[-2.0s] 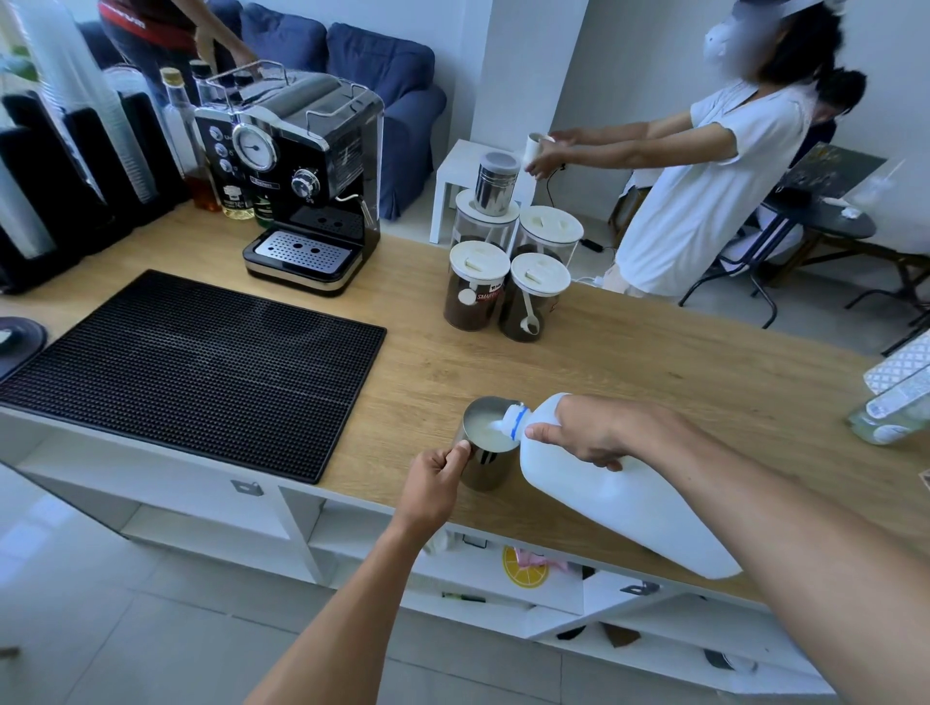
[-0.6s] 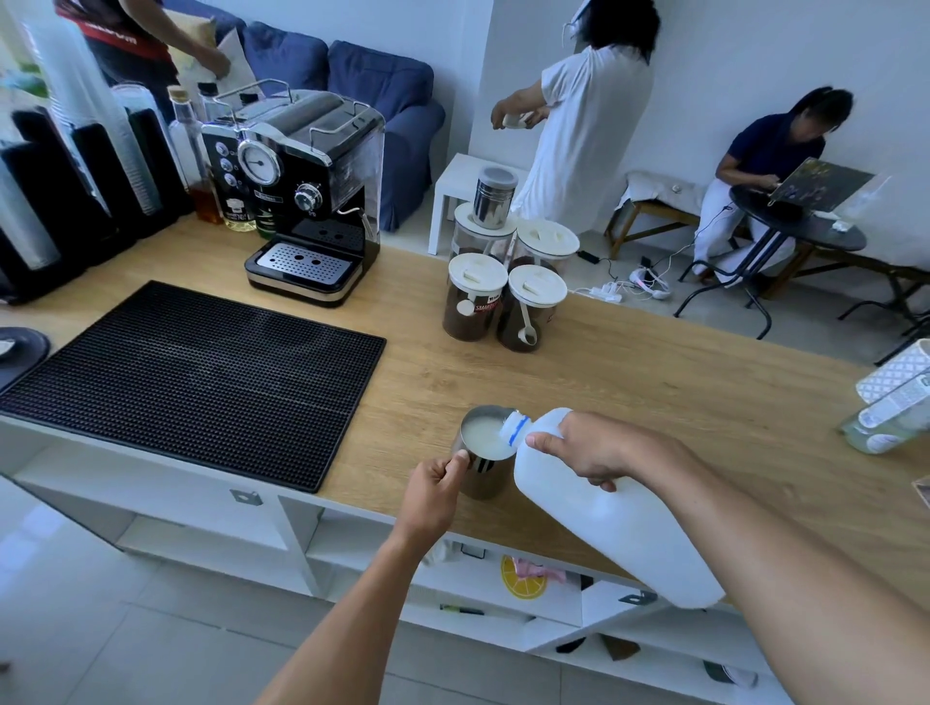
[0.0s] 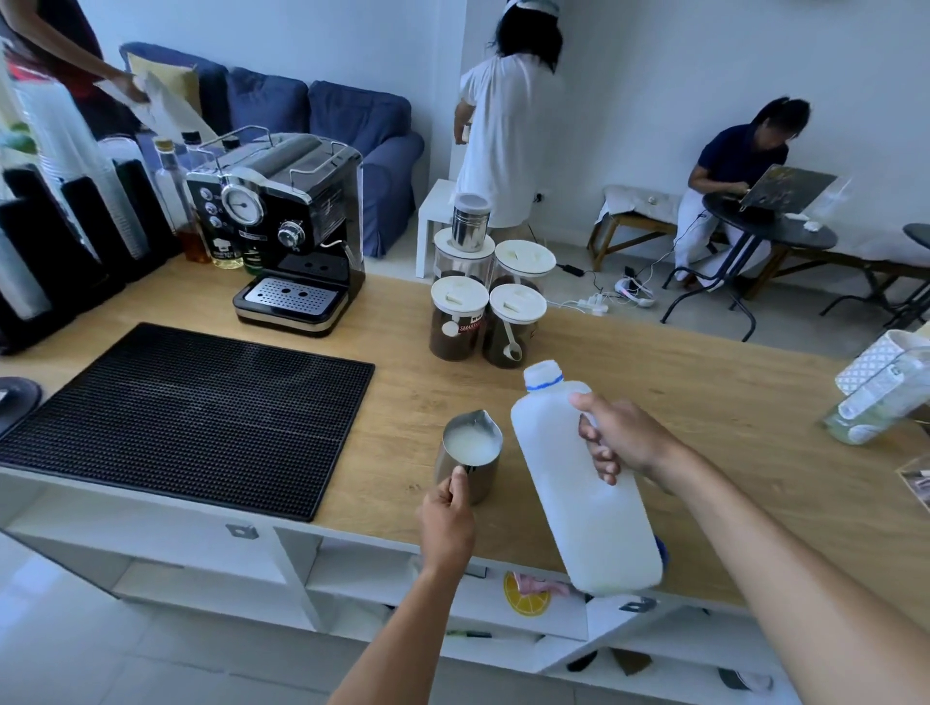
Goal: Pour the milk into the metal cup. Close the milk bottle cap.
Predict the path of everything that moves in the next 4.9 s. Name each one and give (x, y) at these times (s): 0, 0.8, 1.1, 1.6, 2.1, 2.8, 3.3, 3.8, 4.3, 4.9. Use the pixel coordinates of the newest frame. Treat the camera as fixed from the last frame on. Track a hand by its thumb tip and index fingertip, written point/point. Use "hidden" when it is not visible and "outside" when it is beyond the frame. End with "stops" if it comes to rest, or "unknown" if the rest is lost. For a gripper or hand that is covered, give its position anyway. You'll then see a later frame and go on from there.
white plastic milk bottle: (584, 487) (573, 466) (580, 464) (581, 455) (584, 454) (582, 459) stops
blue bottle cap: (661, 552) hidden hidden (658, 548) (693, 409) (627, 393) (629, 385) (636, 388) (627, 389) (626, 391)
left hand: (458, 468)/(453, 508) (506, 471)/(472, 445) (592, 489)/(524, 415) (595, 468)/(558, 407) (595, 467)/(559, 406) (598, 466)/(556, 398) (591, 469)/(557, 399) (594, 469)/(558, 402) (595, 468)/(559, 400) (583, 469)/(563, 414)
right hand: (568, 399)/(599, 433) (615, 447)/(606, 489) (644, 494)/(643, 491) (634, 548)/(651, 520) (658, 425)/(680, 371) (624, 403)/(588, 372) (585, 390)/(621, 380) (604, 390)/(625, 386) (595, 400)/(591, 367) (596, 399)/(597, 367)

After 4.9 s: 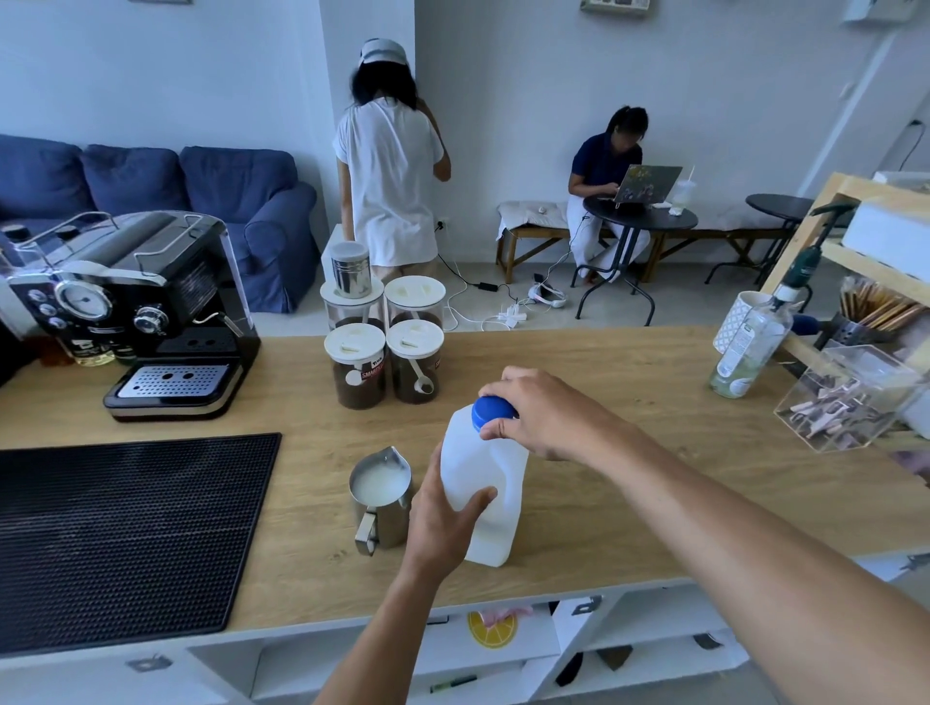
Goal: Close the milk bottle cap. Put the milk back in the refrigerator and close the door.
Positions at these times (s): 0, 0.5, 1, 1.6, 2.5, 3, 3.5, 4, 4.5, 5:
white plastic milk bottle: (484, 484) (482, 477) (542, 509) outside hidden hidden hidden hidden hidden hidden
blue bottle cap: (494, 413) (496, 411) (574, 424) outside hidden hidden hidden hidden hidden hidden
left hand: (491, 492)/(462, 442) (502, 541)/(486, 511) (567, 492)/(560, 529) outside unknown
right hand: (478, 424)/(477, 392) (494, 419)/(507, 377) (597, 475)/(592, 443) outside unknown

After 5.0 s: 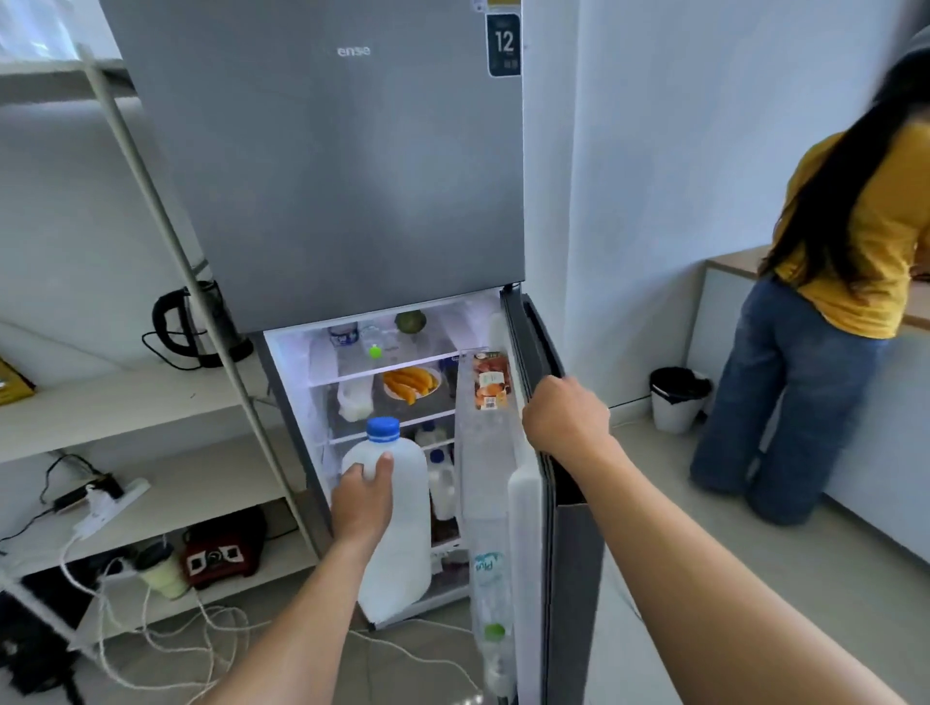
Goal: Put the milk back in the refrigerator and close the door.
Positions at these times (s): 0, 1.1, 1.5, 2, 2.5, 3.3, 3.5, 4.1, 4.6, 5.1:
white plastic milk bottle: (388, 523) (408, 563) (409, 552) (466, 536) (514, 583) (523, 593) (529, 604) (501, 580) (501, 580) hidden
blue bottle cap: (384, 427) (407, 497) (383, 509) (440, 501) (466, 517) (506, 541) (511, 551) (489, 526) hidden hidden
grey lower refrigerator door: (535, 501) (617, 516) (631, 466) (649, 437) (649, 436) (649, 447) (647, 443) (641, 465) (597, 447) (601, 498)
left hand: (380, 452)/(377, 473) (419, 526)/(401, 551) (407, 548)/(407, 567) (466, 535)/(467, 552) (519, 567)/(510, 568) (516, 575)/(512, 575) (522, 589)/(514, 589) (486, 561)/(490, 571) (448, 501)/(454, 515) (530, 454)/(523, 462)
right hand: (543, 411)/(544, 406) (480, 461)/(477, 464) (502, 541)/(510, 535) (510, 541)/(511, 537) (512, 537)/(508, 539) (512, 537)/(513, 539) (511, 540)/(508, 539) (505, 536)/(501, 540) (455, 461)/(462, 472) (520, 391)/(535, 369)

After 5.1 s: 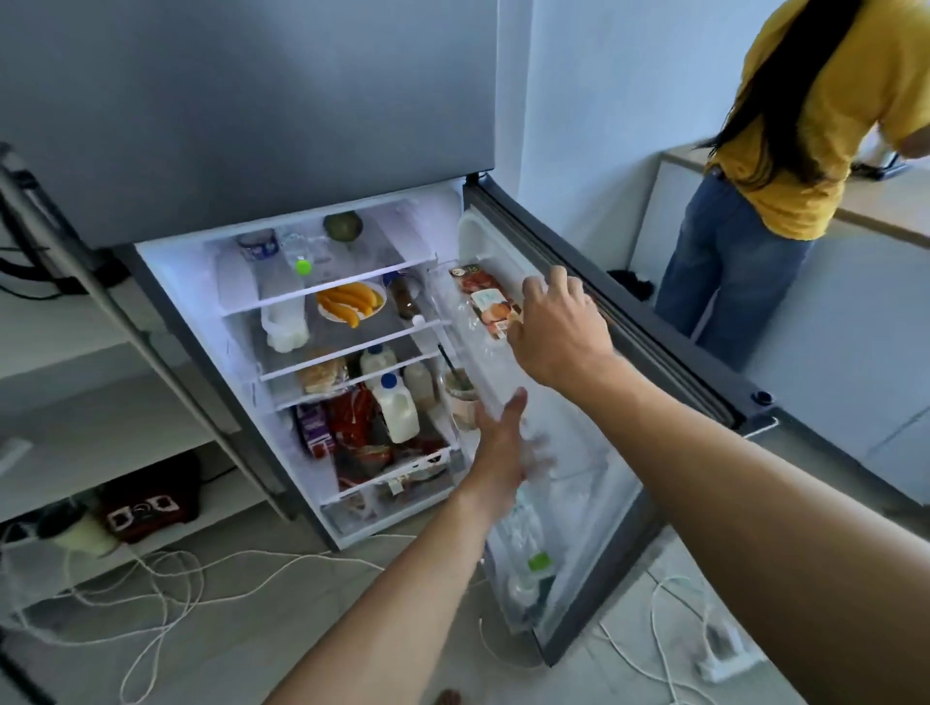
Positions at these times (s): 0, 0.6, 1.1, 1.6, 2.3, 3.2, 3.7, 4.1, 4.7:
grey lower refrigerator door: (596, 429) (572, 471) (429, 457) (329, 337) (333, 311) (353, 298) (262, 321) hidden hidden
left hand: (522, 390)/(507, 395) (502, 433)/(501, 424) (326, 366)/(326, 365) (121, 230)/(122, 179) (125, 190)/(128, 109) (94, 233)/(113, 174) outside unknown
right hand: (514, 316)/(530, 287) (627, 361)/(613, 339) (393, 352)/(403, 374) (210, 323)/(213, 314) (219, 302)/(202, 291) (226, 298)/(212, 281) outside unknown

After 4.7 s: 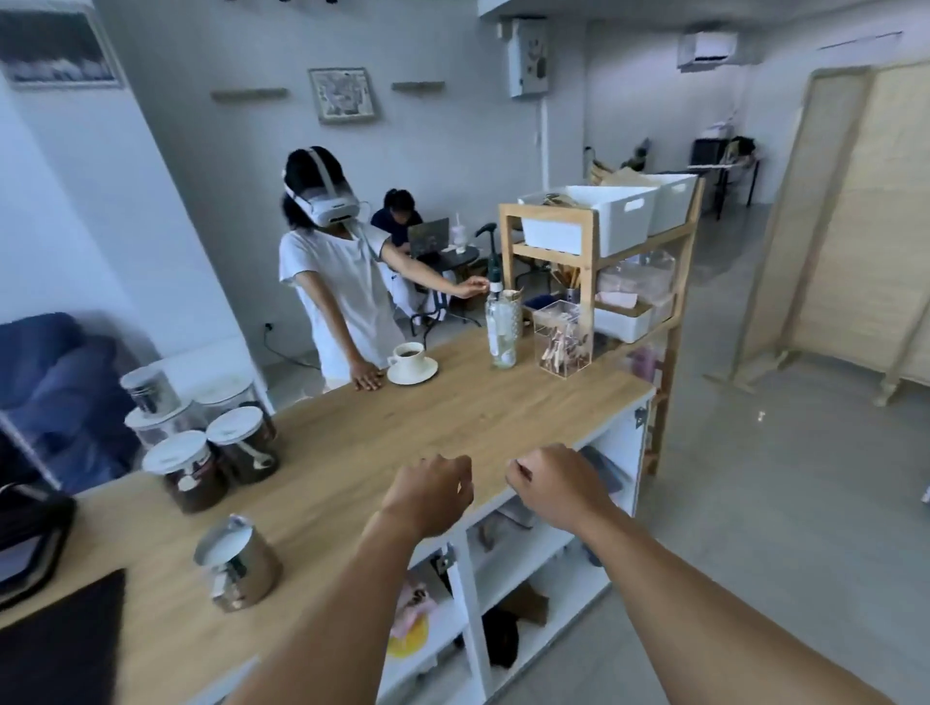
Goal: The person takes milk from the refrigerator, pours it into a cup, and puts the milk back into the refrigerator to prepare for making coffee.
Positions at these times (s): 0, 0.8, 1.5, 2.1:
left hand: (471, 473)/(466, 476) (223, 577)/(220, 556) (186, 602)/(171, 582) (194, 616)/(186, 590)
right hand: (514, 457)/(547, 490) (336, 512)/(347, 518) (284, 566)/(295, 530) (277, 572)/(290, 542)

